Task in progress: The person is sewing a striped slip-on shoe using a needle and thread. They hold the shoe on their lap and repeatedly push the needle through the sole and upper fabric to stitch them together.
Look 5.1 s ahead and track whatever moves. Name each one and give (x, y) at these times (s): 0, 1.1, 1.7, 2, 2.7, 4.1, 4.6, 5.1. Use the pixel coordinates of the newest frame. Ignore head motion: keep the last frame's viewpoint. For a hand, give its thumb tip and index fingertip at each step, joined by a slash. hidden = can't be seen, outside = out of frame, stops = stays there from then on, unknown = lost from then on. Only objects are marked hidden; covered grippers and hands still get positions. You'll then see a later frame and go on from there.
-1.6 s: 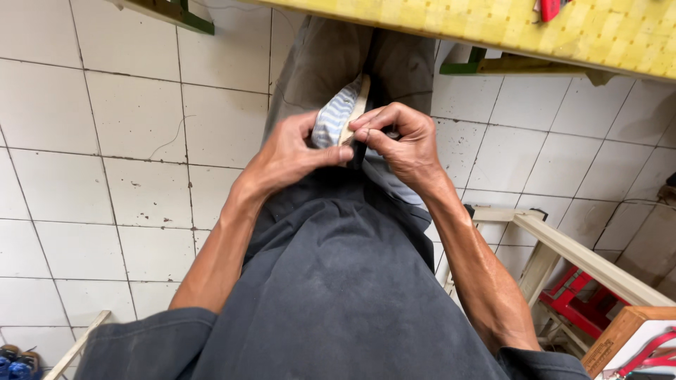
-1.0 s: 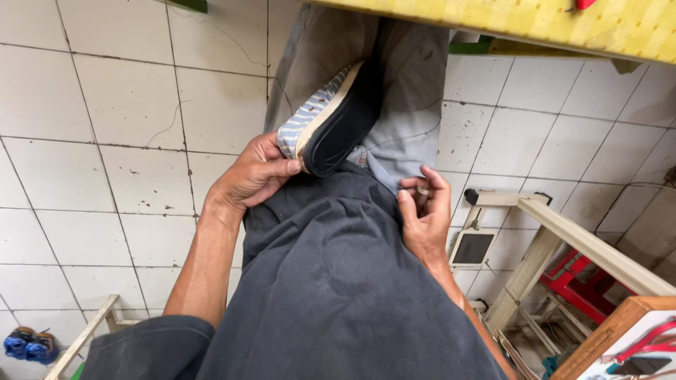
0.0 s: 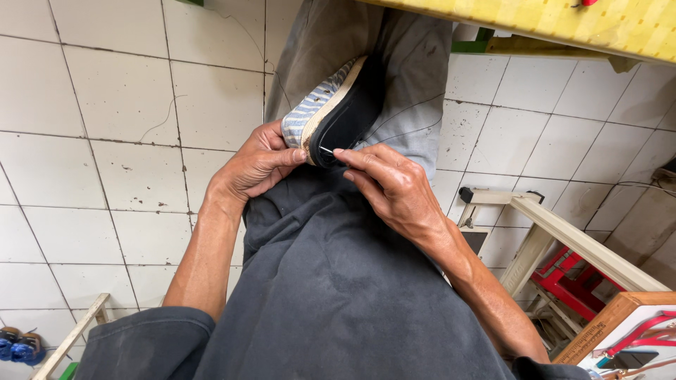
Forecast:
blue and white striped slip-on shoe: (333, 112) (358, 101) (354, 99) (359, 101) (395, 110) hidden hidden (400, 115)
sewing awl needle with brown handle: (332, 152) (377, 141) (381, 141) (396, 146) (442, 150) hidden hidden hidden
left hand: (313, 163)/(315, 139) (358, 152)/(362, 135) (355, 143)/(362, 121) (369, 149)/(368, 134) (330, 120)/(325, 116) unknown
right hand: (347, 178)/(338, 161) (387, 156)/(390, 159) (367, 146)/(369, 141) (384, 151)/(387, 145) (426, 152)/(427, 145) unknown

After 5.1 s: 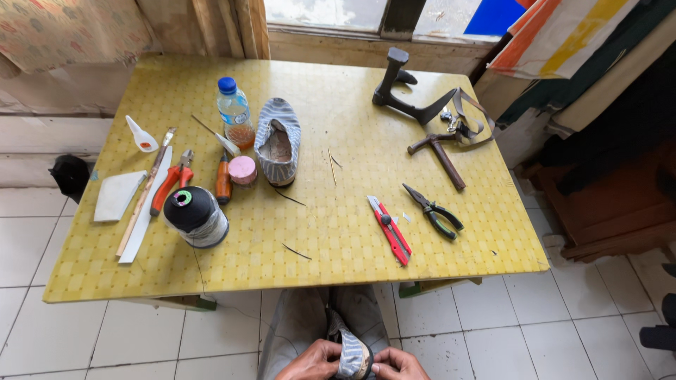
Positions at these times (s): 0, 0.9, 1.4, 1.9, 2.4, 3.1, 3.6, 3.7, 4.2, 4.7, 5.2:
blue and white striped slip-on shoe: (350, 348) (351, 349) (341, 349) (350, 351) (346, 350) (352, 350) (347, 349) (346, 350) (344, 345) (345, 346) (314, 344)
left hand: (364, 370)/(371, 367) (356, 371)/(366, 371) (350, 374)/(358, 374) (354, 375)/outside (355, 379)/(359, 379) (355, 374)/outside (331, 365)/(331, 373) (336, 349)/(331, 362) (342, 346)/(345, 352) (354, 355)/(339, 368) (301, 362)/outside
right hand: (373, 370)/(374, 369) (377, 373)/(377, 371) (363, 374)/(370, 376) outside outside outside outside (384, 378)/outside (388, 366)/(380, 378) (379, 350)/(374, 351) (366, 356)/(357, 366)

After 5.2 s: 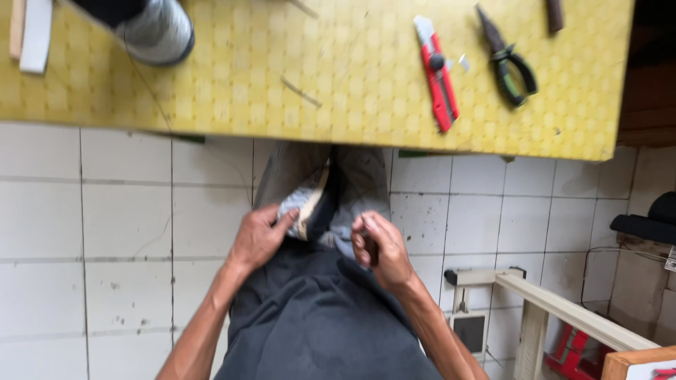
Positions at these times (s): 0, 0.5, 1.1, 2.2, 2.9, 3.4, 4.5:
blue and white striped slip-on shoe: (313, 205) (296, 203) (301, 202) (300, 201) (298, 201) (298, 201) (281, 197)
sewing awl needle with brown handle: hidden (324, 215) (352, 233) (310, 224) (488, 220) (345, 218) hidden
thin black thread: hidden (234, 201) (232, 200) (235, 195) (251, 224) (248, 185) (301, 158)
left hand: (296, 218)/(287, 235) (276, 212)/(264, 235) (278, 211)/(265, 232) (278, 209)/(267, 231) (234, 221)/(231, 240) (234, 192)/(242, 203) (252, 168)/(258, 184)
right hand: (370, 224)/(358, 231) (323, 221)/(314, 215) (343, 241)/(343, 229) (314, 238)/(315, 229) (500, 211)/(497, 210) (331, 218)/(322, 211) (276, 201)/(271, 200)

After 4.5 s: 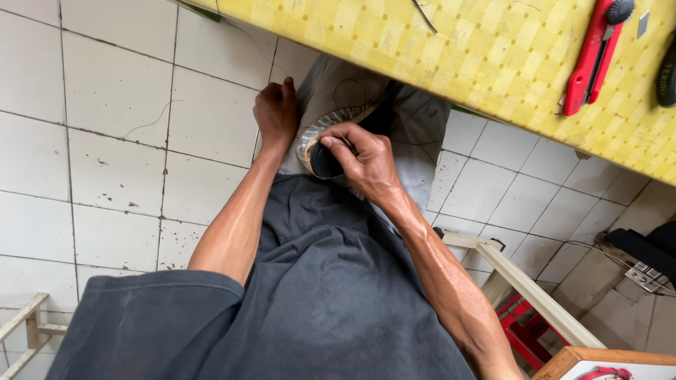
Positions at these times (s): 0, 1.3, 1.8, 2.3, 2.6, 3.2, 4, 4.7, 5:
blue and white striped slip-on shoe: (330, 137) (368, 162) (345, 175) (348, 170) (346, 171) (355, 174) (357, 168) (359, 166) (380, 169)
sewing awl needle with brown handle: hidden (392, 198) (493, 238) (364, 226) (355, 218) (369, 225) (376, 221) (391, 222) (413, 223)
thin black thread: (354, 87) (447, 158) (415, 165) (410, 192) (403, 192) (406, 184) stops
left hand: (290, 81)/(291, 102) (370, 196)/(363, 166) (315, 235)/(324, 203) (326, 222)/(333, 197) (326, 223)/(334, 197) (343, 230)/(350, 205) (354, 227)/(361, 203) (358, 223)/(363, 203) (376, 223)/(367, 208)
right hand: (325, 142)/(319, 139) (374, 200)/(373, 195) (481, 235)/(497, 223) (369, 247)/(365, 226) (361, 241)/(357, 222) (379, 245)/(373, 235) (383, 233)/(382, 234) (372, 225)/(372, 219) (395, 224)/(395, 217)

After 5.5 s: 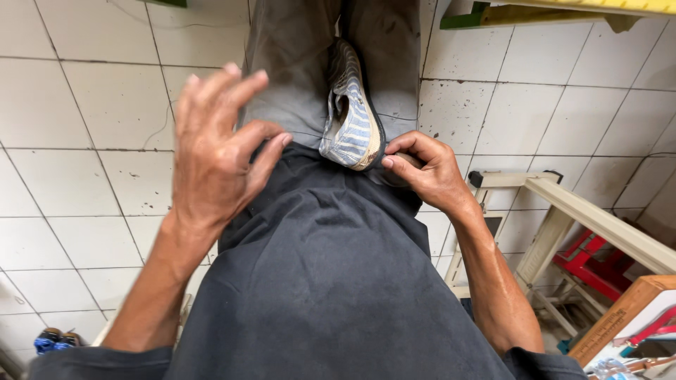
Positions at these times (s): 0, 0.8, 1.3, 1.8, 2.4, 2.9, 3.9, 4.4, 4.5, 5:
blue and white striped slip-on shoe: (352, 114) (350, 108) (358, 114) (357, 116) (349, 118) (343, 125) (349, 116) stops
sewing awl needle with brown handle: (406, 161) (403, 156) (411, 160) (409, 164) (395, 173) (385, 180) (386, 183) (390, 175) stops
thin black thread: (395, 117) (255, 89) (260, 100) (263, 103) (263, 106) (263, 108) (267, 110) (392, 129) stops
left hand: (292, 143)/(273, 139) (326, 125)/(333, 120) (365, 154)/(375, 152) (361, 161)/(369, 158) (349, 172)/(352, 177) (345, 179)/(349, 184) (342, 174)/(336, 183) (313, 144)/(323, 129) (288, 157)/(289, 144) (215, 306)/(223, 317)
right hand: (387, 166)/(390, 162) (384, 159)/(384, 153) (390, 163)/(391, 156) (387, 166)/(389, 157) (379, 180)/(377, 171) (371, 192)/(375, 184) (371, 189)/(377, 181) (369, 180)/(377, 169) (366, 181)/(376, 169) (364, 180)/(370, 169)

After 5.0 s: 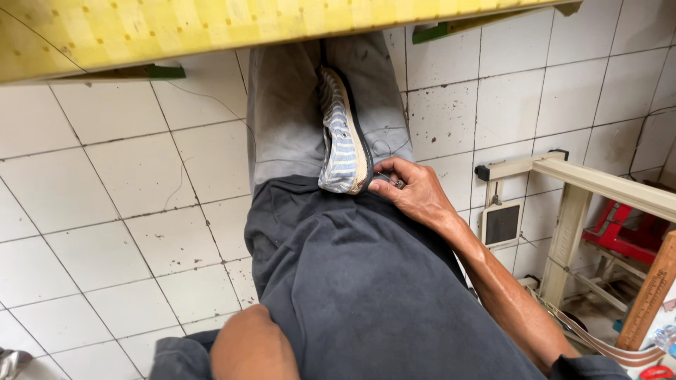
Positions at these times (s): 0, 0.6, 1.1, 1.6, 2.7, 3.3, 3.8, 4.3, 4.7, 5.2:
left hand: (258, 335)/(268, 345) (251, 340)/(267, 344) (252, 342)/(263, 345) (250, 342)/(262, 349) (246, 346)/(249, 356) unknown
right hand: (373, 189)/(376, 179) (376, 188)/(378, 177) (376, 187)/(378, 175) (376, 188)/(377, 176) (377, 187)/(378, 174) (376, 188)/(376, 172) (375, 185)/(375, 170) (377, 186)/(377, 170) (376, 188)/(378, 174) (371, 193)/(375, 163)

